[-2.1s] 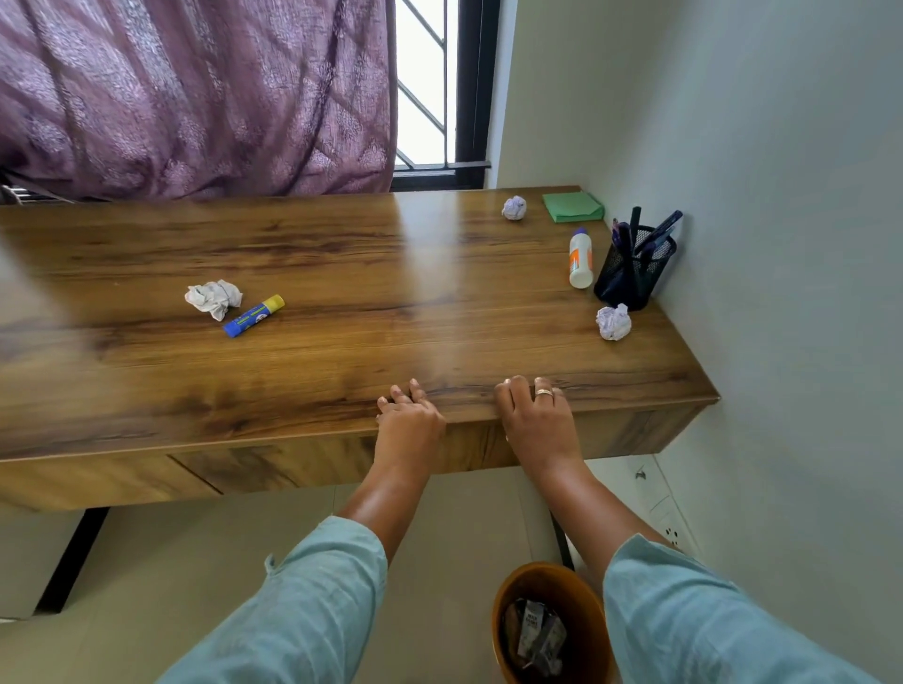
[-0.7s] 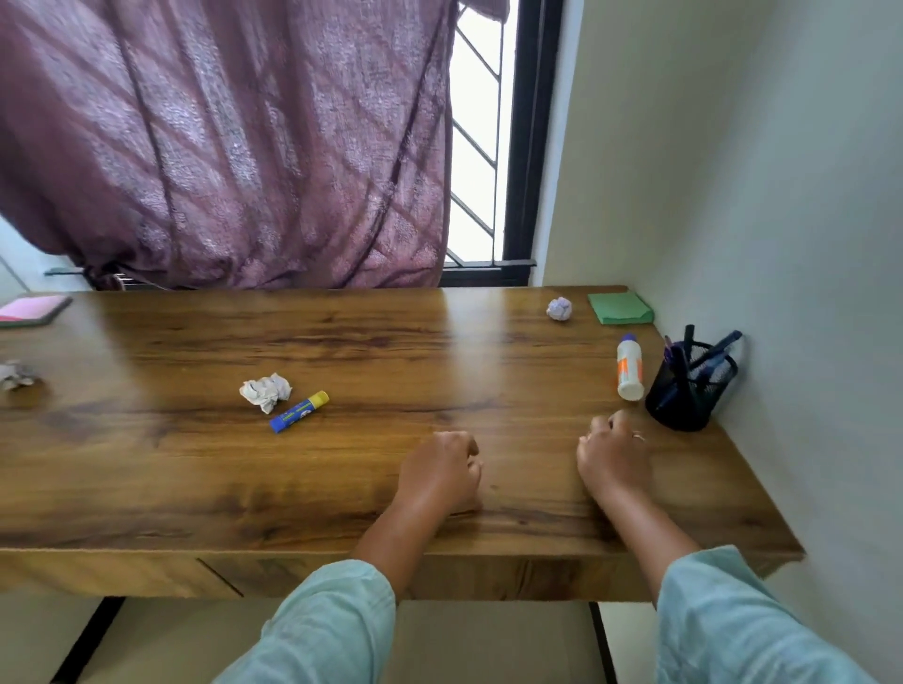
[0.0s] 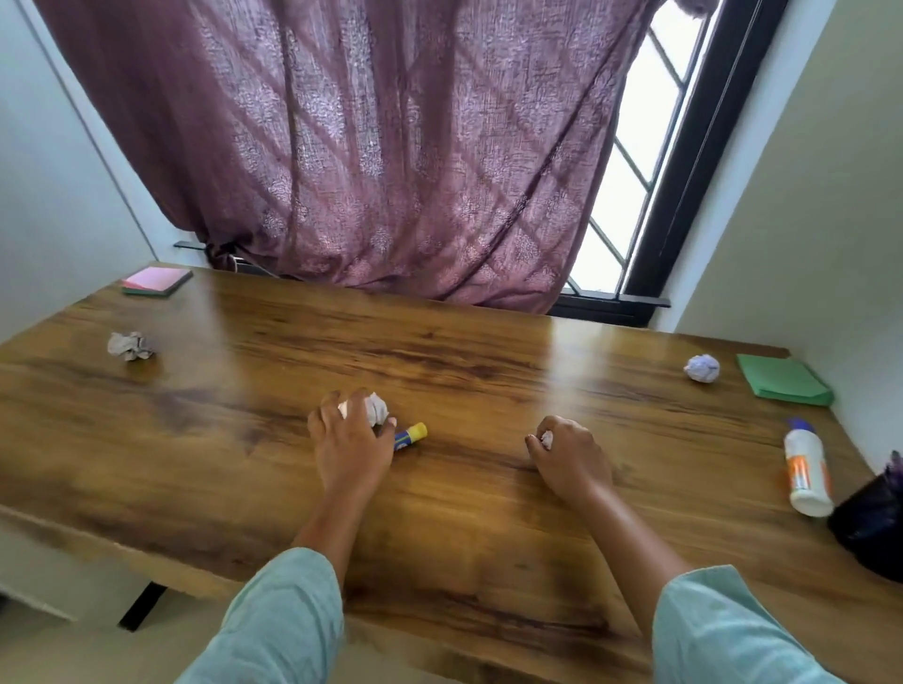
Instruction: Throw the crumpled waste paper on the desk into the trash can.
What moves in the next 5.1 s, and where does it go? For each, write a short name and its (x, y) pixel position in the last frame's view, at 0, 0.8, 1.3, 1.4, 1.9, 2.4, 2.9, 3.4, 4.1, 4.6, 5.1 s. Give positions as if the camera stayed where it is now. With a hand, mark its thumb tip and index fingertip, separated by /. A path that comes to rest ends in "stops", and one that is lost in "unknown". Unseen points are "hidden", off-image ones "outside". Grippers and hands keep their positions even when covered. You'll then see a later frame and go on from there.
crumpled white paper ball: (546, 440) (668, 387) (631, 378) (624, 377) (585, 367) (401, 361) (178, 353) (134, 352) (195, 348) (345, 413) (492, 553)
crumpled white paper ball: (701, 368) (701, 368) (681, 368) (670, 368) (574, 344) (390, 332) (183, 322) (134, 323) (210, 310) (360, 361) (531, 481)
crumpled white paper wad: (370, 409) (516, 362) (572, 372) (574, 377) (494, 370) (328, 380) (116, 381) (124, 368) (184, 347) (333, 399) (467, 517)
crumpled white paper wad: (130, 346) (130, 346) (130, 346) (130, 346) (130, 346) (130, 346) (130, 346) (126, 347) (196, 321) (337, 365) (497, 464)
left hand: (390, 418)/(362, 389) (524, 367)/(529, 361) (590, 374)/(587, 372) (591, 376)/(587, 375) (497, 345)/(499, 347) (327, 356)/(324, 357) (109, 363)/(93, 352) (102, 335)/(117, 331) (160, 308)/(171, 316) (330, 372)/(328, 354) (472, 487)/(488, 444)
right hand: (533, 432)/(539, 439) (661, 390)/(674, 356) (689, 374)/(686, 360) (672, 373)/(676, 365) (578, 328)/(558, 352) (373, 326)/(373, 340) (161, 326)/(176, 323) (114, 323)/(125, 328) (215, 293)/(172, 318) (372, 345)/(324, 358) (549, 477)/(490, 454)

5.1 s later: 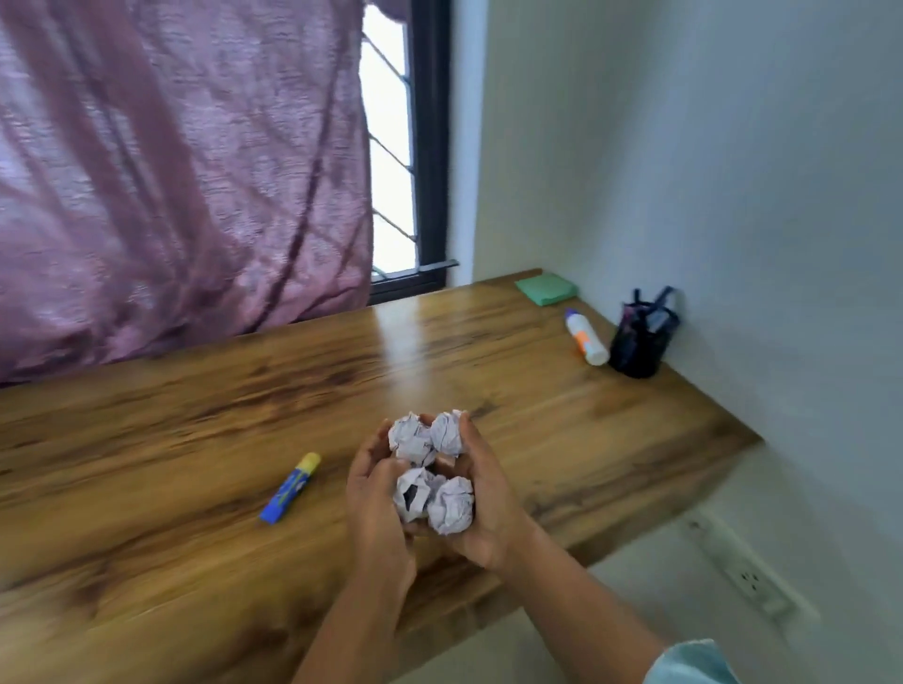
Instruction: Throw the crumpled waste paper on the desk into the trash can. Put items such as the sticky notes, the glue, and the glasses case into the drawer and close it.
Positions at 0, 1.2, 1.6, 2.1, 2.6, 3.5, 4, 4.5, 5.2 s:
crumpled white paper ball: (450, 505) outside outside hidden hidden hidden hidden hidden hidden
crumpled white paper ball: (447, 433) outside outside hidden hidden hidden hidden hidden hidden
crumpled white paper wad: (413, 494) outside outside hidden hidden hidden hidden hidden hidden
crumpled white paper wad: (411, 439) outside outside hidden hidden hidden hidden hidden hidden
left hand: (404, 468)/(397, 425) outside outside outside outside/(638, 679) outside outside outside outside
right hand: (461, 419)/(406, 430) outside outside outside outside (409, 680)/(404, 679) outside outside outside

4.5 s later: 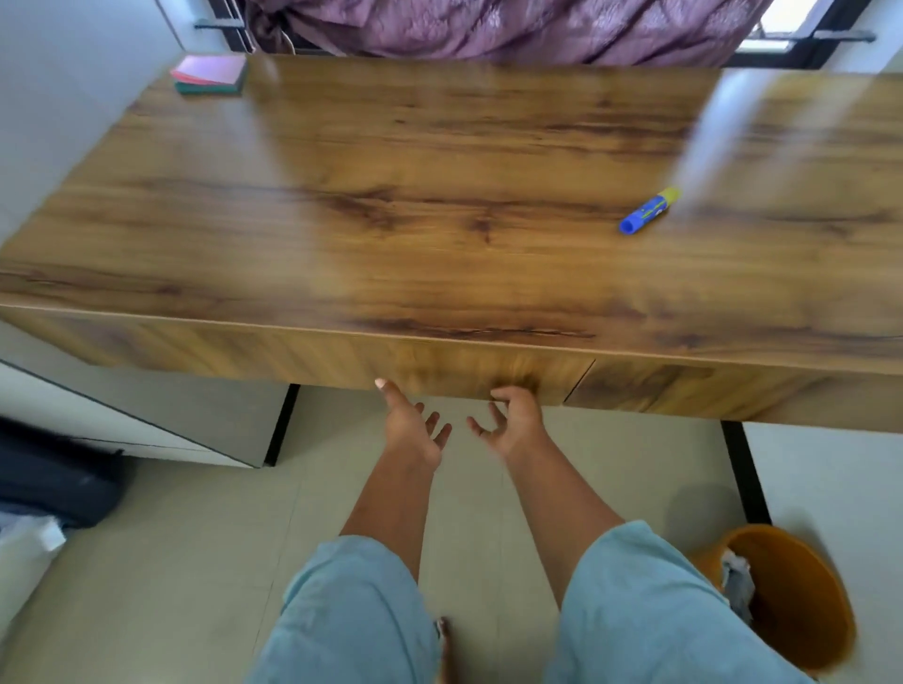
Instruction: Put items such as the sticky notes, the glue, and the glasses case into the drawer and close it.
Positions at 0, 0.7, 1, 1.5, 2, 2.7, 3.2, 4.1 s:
wooden desk drawer: (310, 358) (306, 390) (294, 393) (290, 401) (279, 439) (280, 454) stops
left hand: (384, 377)/(408, 398) (340, 411)/(386, 417) (325, 419)/(273, 408) (436, 482)/(419, 473) (403, 605)/(377, 573) (430, 649)/(401, 597) (654, 392)/(635, 367) outside
right hand: (487, 400)/(494, 388) (486, 446)/(493, 432) (424, 433)/(410, 426) (478, 499)/(479, 492) (456, 629)/(505, 660) (509, 645)/(495, 633) (681, 424)/(642, 406) outside

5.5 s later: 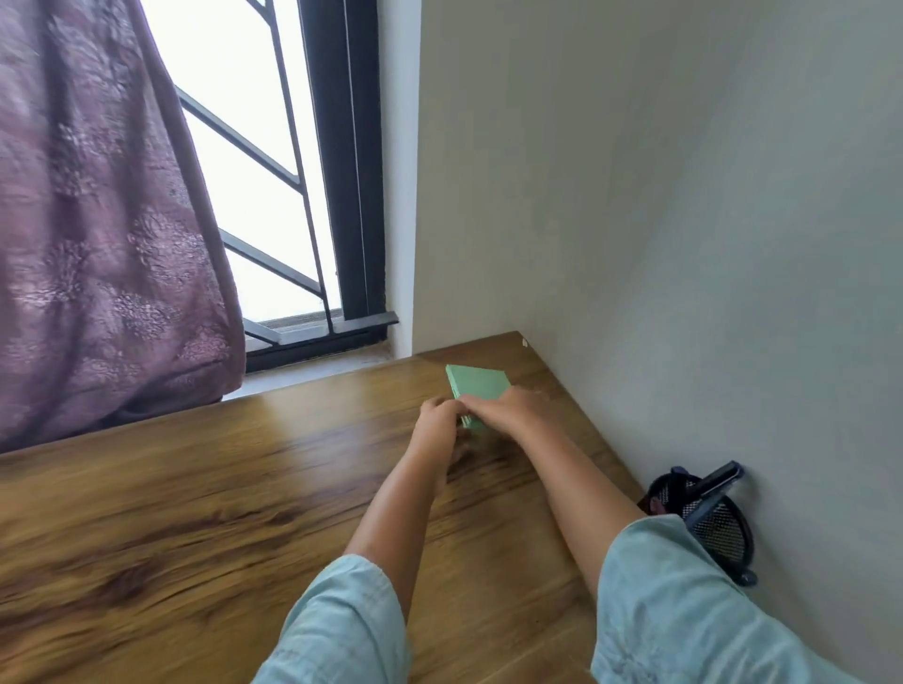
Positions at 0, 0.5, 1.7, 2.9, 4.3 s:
green sticky note pad: (478, 386) (440, 472) outside hidden hidden
white glue bottle with blue cap: hidden (561, 444) outside hidden hidden
left hand: (466, 410)/(456, 399) (436, 470)/(415, 457) outside unknown
right hand: (457, 396)/(507, 398) (529, 484)/(540, 438) outside unknown

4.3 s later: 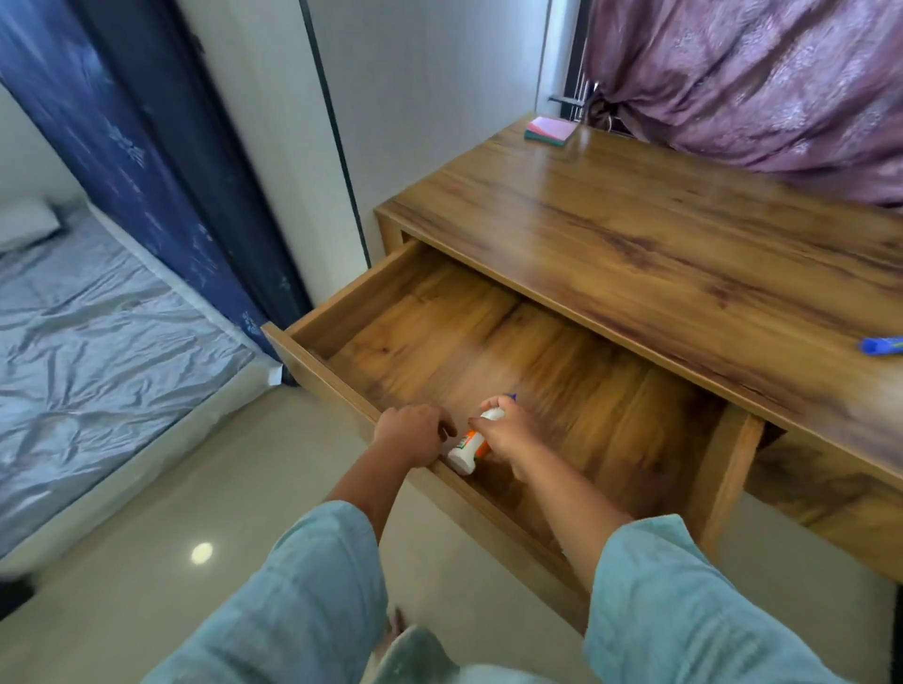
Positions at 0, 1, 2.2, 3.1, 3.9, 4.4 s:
white glue bottle with blue cap: (478, 437) (435, 399) hidden hidden hidden hidden
blue glue stick with yellow cap: (885, 344) (885, 344) outside (470, 210) (506, 136) (521, 132)
left hand: (434, 428)/(454, 427) (416, 417)/(425, 401) (697, 313)/(705, 311) (473, 198)/(472, 203) (497, 139)/(498, 131) (515, 136)/(518, 136)
right hand: (467, 420)/(475, 412) (441, 407)/(444, 380) (817, 350)/(873, 330) (461, 222)/(473, 200) (528, 146)/(563, 128) (525, 147)/(544, 136)

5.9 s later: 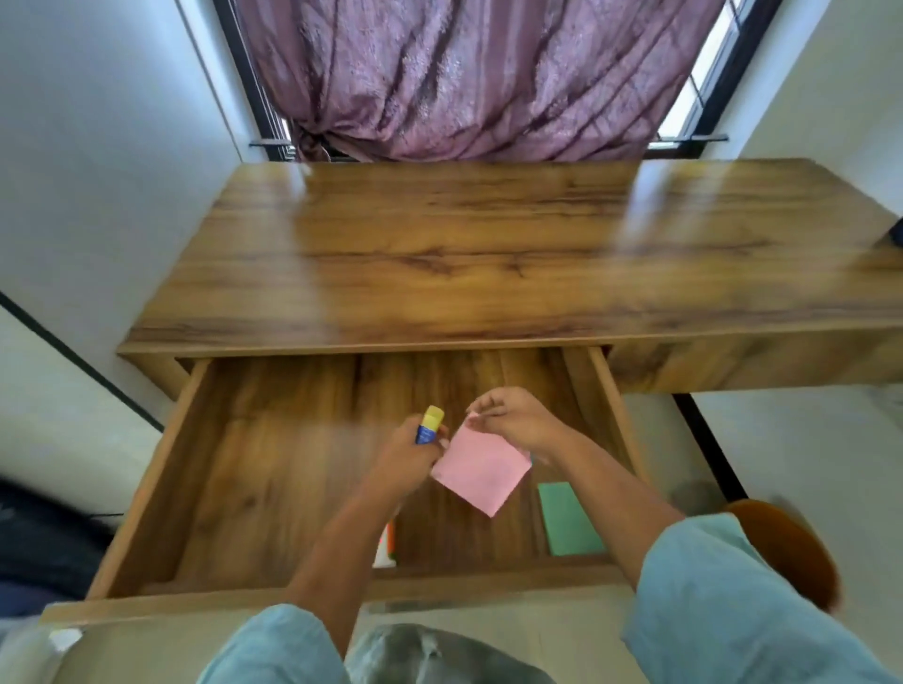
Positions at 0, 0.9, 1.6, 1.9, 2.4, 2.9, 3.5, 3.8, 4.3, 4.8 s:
blue glue stick with yellow cap: (429, 427) (477, 496) (349, 484) (340, 514) (359, 534) (359, 527) (356, 529) (355, 531) hidden hidden
pink sticky note pad: (481, 467) (508, 530) (511, 515) (511, 515) (511, 515) (511, 515) (511, 515) (511, 515) (511, 515) hidden
left hand: (444, 444)/(446, 436) (491, 507)/(485, 507) (358, 491)/(349, 490) (353, 519)/(328, 514) (362, 528)/(344, 520) (361, 527)/(341, 519) (358, 490)/(341, 460) (447, 439)/(430, 399) (656, 475)/(666, 437) outside
right hand: (466, 422)/(467, 416) (501, 497)/(486, 481) (420, 502)/(395, 465) (404, 517)/(367, 485) (406, 537)/(365, 501) (410, 542)/(363, 515) (416, 506)/(389, 475) (468, 472)/(459, 445) (648, 498)/(645, 486) outside

